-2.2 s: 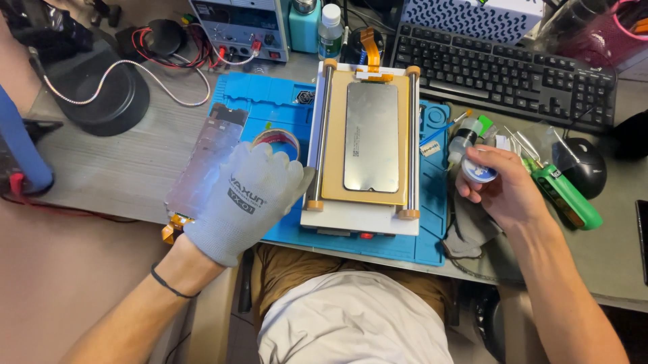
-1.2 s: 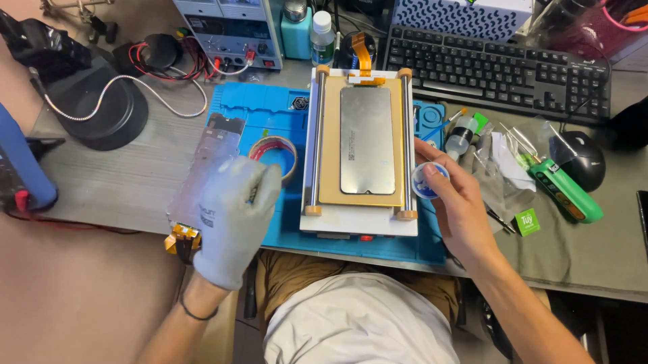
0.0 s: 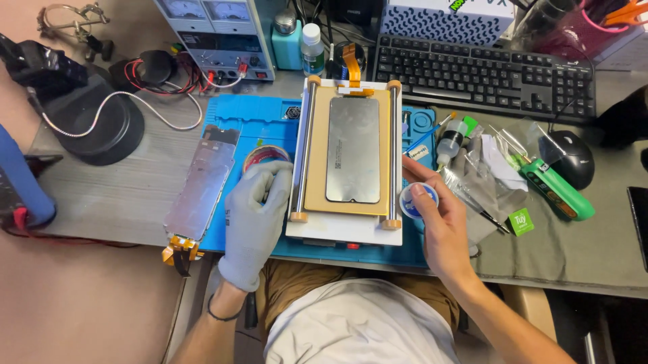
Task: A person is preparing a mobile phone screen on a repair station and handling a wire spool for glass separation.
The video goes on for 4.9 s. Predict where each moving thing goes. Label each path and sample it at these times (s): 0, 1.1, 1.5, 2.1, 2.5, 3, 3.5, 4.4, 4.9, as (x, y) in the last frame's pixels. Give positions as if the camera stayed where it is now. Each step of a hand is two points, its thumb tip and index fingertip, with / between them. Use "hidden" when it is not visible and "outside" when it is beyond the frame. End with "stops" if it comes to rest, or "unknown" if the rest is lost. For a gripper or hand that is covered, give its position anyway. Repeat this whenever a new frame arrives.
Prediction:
small wire spool with blue and white label: (418, 200) (418, 198) (416, 198) (417, 198) (418, 200) (431, 197) (421, 208) (451, 197) (459, 210)
left hand: (288, 169)/(282, 201) (224, 156)/(225, 199) (242, 153)/(262, 144) (280, 172)/(272, 194) (286, 163)/(270, 203) (265, 159)/(259, 203) (258, 160)/(249, 193) (297, 150)/(263, 187) (290, 147)/(267, 180)
right hand: (415, 184)/(408, 202) (412, 182)/(407, 200) (413, 182)/(408, 200) (413, 183)/(407, 199) (413, 185)/(410, 207) (419, 186)/(417, 199) (413, 190)/(411, 213) (444, 176)/(437, 198) (451, 194)/(438, 210)

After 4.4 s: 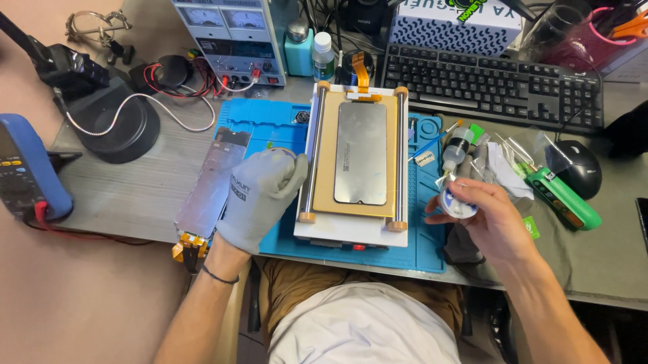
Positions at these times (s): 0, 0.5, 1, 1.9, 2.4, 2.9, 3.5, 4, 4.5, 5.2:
small wire spool with blue and white label: (458, 202) (465, 216) (431, 215) (439, 224) (471, 245) (476, 251) (446, 240) (423, 216) (429, 223) (477, 264)
left hand: (308, 152)/(275, 188) (302, 150)/(279, 181) (277, 137)/(263, 164) (287, 130)/(270, 156) (306, 146)/(280, 173) (317, 146)/(282, 161) (313, 115)/(282, 137) (304, 91)/(283, 108) (304, 102)/(283, 116) (324, 134)/(289, 152)
right hand: (451, 182)/(444, 203) (457, 200)/(444, 215) (422, 199)/(423, 221) (427, 208)/(429, 229) (460, 226)/(467, 254) (465, 231)/(468, 261) (434, 223)/(435, 251) (412, 201)/(418, 225) (416, 206)/(416, 230) (464, 247)/(457, 272)

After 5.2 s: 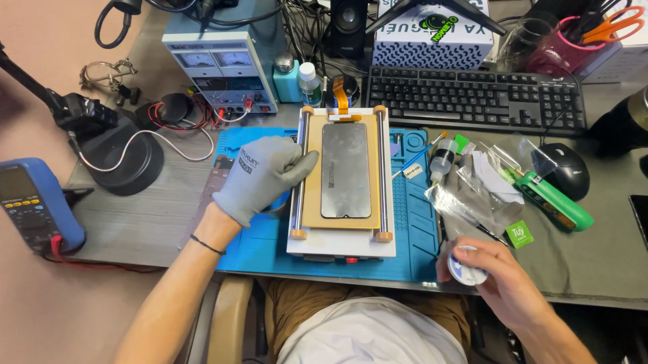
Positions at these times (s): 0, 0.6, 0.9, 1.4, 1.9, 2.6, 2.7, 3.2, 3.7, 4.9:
small wire spool with blue and white label: (468, 268) (470, 268) (454, 260) (423, 230) (409, 225) (470, 267) (479, 272) (481, 261) (449, 239) (448, 226)
left hand: (311, 154)/(280, 172) (311, 154)/(278, 169) (305, 139)/(274, 155) (293, 116)/(268, 130) (285, 108)/(259, 126) (302, 147)/(272, 166) (310, 153)/(276, 169) (312, 150)/(279, 162) (295, 124)/(266, 139) (273, 147)/(251, 167)
right hand: (453, 253)/(450, 277) (456, 253)/(461, 279) (442, 245)/(438, 264) (408, 214)/(424, 237) (396, 211)/(403, 234) (456, 252)/(448, 278) (465, 256)/(457, 281) (470, 245)/(471, 271) (438, 222)/(445, 247) (436, 211)/(441, 233)

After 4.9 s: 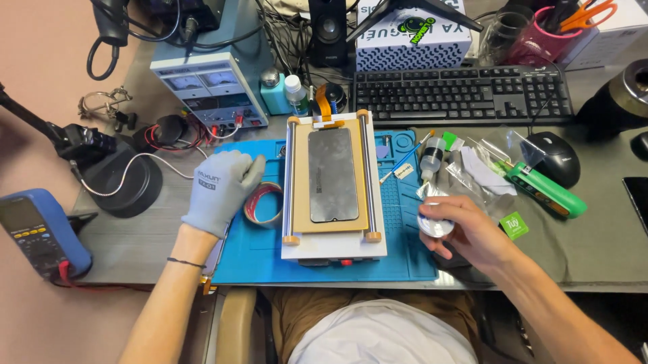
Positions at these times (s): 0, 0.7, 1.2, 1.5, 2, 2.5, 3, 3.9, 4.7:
small wire spool with blue and white label: (435, 222) (497, 221) (476, 184) (442, 166) (402, 171) (389, 181) (397, 155) (409, 112) (399, 146)
left hand: (262, 159)/(242, 180) (288, 177)/(260, 197) (268, 192)/(246, 210) (251, 198)/(231, 234) (215, 241)/(196, 266) (202, 267)/(195, 291) (229, 246)/(208, 269) (278, 199)/(257, 231) (228, 233)/(212, 259)
right hand: (422, 208)/(429, 230) (483, 208)/(500, 235) (465, 171)/(483, 193) (429, 153)/(435, 171) (387, 163)/(402, 180) (372, 174)/(381, 191) (382, 147)/(384, 162) (399, 102)/(398, 110) (383, 136)/(392, 152)

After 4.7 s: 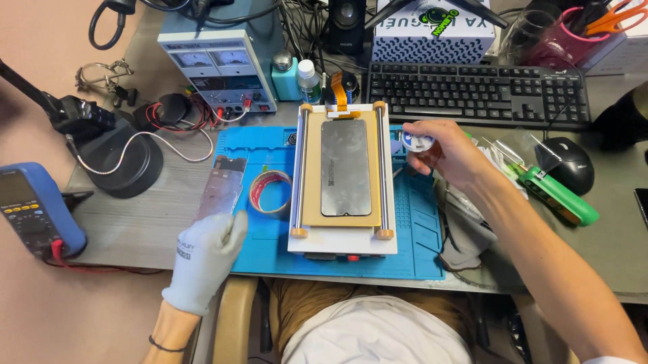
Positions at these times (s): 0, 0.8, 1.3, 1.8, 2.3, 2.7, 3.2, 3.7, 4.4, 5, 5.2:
small wire spool with blue and white label: (417, 140) (401, 156) (411, 125) (420, 103) (436, 116) (446, 138) (452, 159) (457, 163) (404, 187) (422, 185) (444, 187)
left hand: (233, 218)/(217, 244) (217, 236)/(206, 260) (257, 210)/(242, 241) (284, 189)/(264, 218) (269, 186)/(258, 222) (282, 182)/(294, 173) (294, 184)/(293, 178) (295, 197)/(275, 222) (231, 223)/(202, 248) (242, 204)/(214, 228) (266, 188)/(242, 210)
right hand: (402, 128)/(410, 145) (384, 145)/(385, 161) (396, 110)/(399, 127) (410, 90)/(412, 105) (429, 100)/(431, 121) (440, 121)/(441, 145) (445, 144)/(447, 167) (452, 146)/(451, 168) (394, 174)/(401, 198) (409, 172)/(423, 194) (434, 169)/(435, 191)

